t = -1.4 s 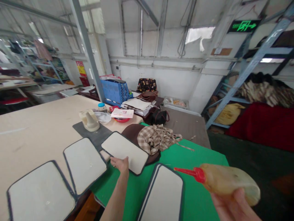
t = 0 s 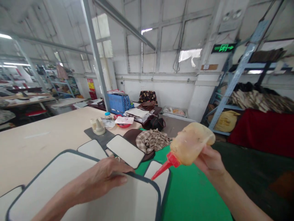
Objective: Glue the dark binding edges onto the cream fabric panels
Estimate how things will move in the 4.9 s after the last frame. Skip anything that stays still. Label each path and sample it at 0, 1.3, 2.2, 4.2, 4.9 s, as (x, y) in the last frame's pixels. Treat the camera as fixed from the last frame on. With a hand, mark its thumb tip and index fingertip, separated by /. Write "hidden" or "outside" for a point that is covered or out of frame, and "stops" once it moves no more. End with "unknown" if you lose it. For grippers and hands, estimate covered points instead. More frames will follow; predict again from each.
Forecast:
glue squeeze bottle with red nozzle: (189, 145) (175, 163) (237, 186) (214, 181) (189, 170)
cream panel with dark binding: (87, 193) (28, 220) (121, 178) (109, 179) (110, 179)
left hand: (126, 177)/(129, 166) (79, 190)/(92, 179) (139, 155)/(144, 154) (112, 154)/(119, 147) (103, 156)/(102, 159)
right hand: (202, 143)/(190, 132) (185, 170)/(176, 144) (254, 198)/(240, 164) (221, 189)/(226, 169) (197, 180)/(206, 157)

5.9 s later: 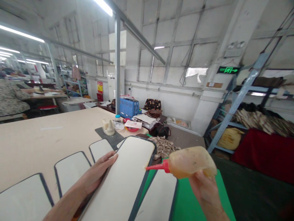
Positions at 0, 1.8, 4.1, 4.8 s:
glue squeeze bottle with red nozzle: (189, 163) (194, 186) (168, 165) (159, 175)
left hand: (121, 156)/(118, 157) (127, 141)/(125, 142) unknown
right hand: (197, 168)/(198, 154) (204, 194)/(197, 169) (179, 164)/(172, 158) (169, 170)/(163, 164)

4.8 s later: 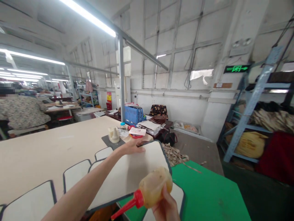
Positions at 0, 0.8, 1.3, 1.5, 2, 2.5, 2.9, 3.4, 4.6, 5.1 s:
glue squeeze bottle with red nozzle: (154, 187) (181, 161) (181, 166) (185, 169) (188, 176) (190, 180) (194, 180) (194, 175) (173, 177) (164, 183)
cream panel with dark binding: hidden (83, 207) (79, 216) (77, 219) (79, 220) (81, 214) (88, 207) (106, 195) (104, 198) (96, 204)
right hand: (164, 182)/(159, 174) (188, 159)/(185, 151) (189, 168)/(184, 150) (192, 173)/(187, 153) (198, 182)/(189, 163) (200, 184)/(189, 159) (202, 185)/(200, 161) (202, 183)/(204, 167) (177, 181)/(183, 165) (169, 188)/(171, 171)

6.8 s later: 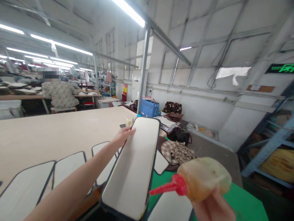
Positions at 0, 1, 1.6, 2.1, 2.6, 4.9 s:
glue squeeze bottle with red nozzle: (201, 179) hidden (172, 163) (160, 163) (150, 162) hidden
cream panel with dark binding: (134, 165) (140, 166) (133, 172) (123, 177) (119, 181) (175, 156)
left hand: (139, 130)/(138, 129) (142, 149)/(147, 135) (132, 155)/(138, 142) (125, 156)/(131, 143) (121, 156)/(127, 145) (170, 148)/(165, 146)

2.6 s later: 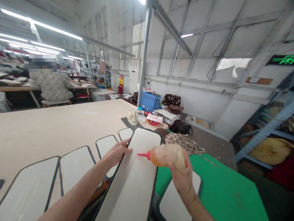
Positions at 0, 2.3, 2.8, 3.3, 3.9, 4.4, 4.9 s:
glue squeeze bottle with red nozzle: (166, 156) hidden hidden outside outside outside outside
cream panel with dark binding: (133, 174) (180, 147) (184, 146) stops
cream panel with dark binding: (177, 198) (177, 198) (177, 198) (170, 190) (167, 195) (166, 201) (173, 203)
left hand: (135, 151)/(138, 139) (174, 140)/(169, 138) (181, 156)/(179, 152) (183, 177)/(178, 170) (180, 186)/(178, 178) (181, 194)/(175, 179) (197, 182)/(191, 180)

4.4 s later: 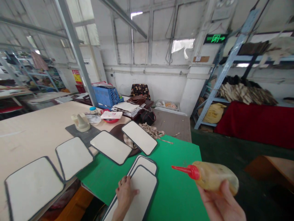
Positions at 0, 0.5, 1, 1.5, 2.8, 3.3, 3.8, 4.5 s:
glue squeeze bottle with red nozzle: (213, 177) (203, 161) (178, 168) (161, 190) (159, 191) (167, 185) (169, 187) (174, 190)
left hand: (133, 191)/(129, 177) (136, 177)/(136, 175) (104, 200)/(107, 204) outside (67, 188)/(59, 199) (72, 177)/(69, 185) (69, 173)/(73, 178) (57, 164)/(61, 169)
right hand: (223, 175)/(211, 168) (214, 160)/(209, 152) (195, 178)/(177, 142) (174, 203)/(164, 146) (168, 207)/(165, 156) (172, 190)/(162, 156) (178, 192)/(166, 167) (178, 208)/(182, 164)

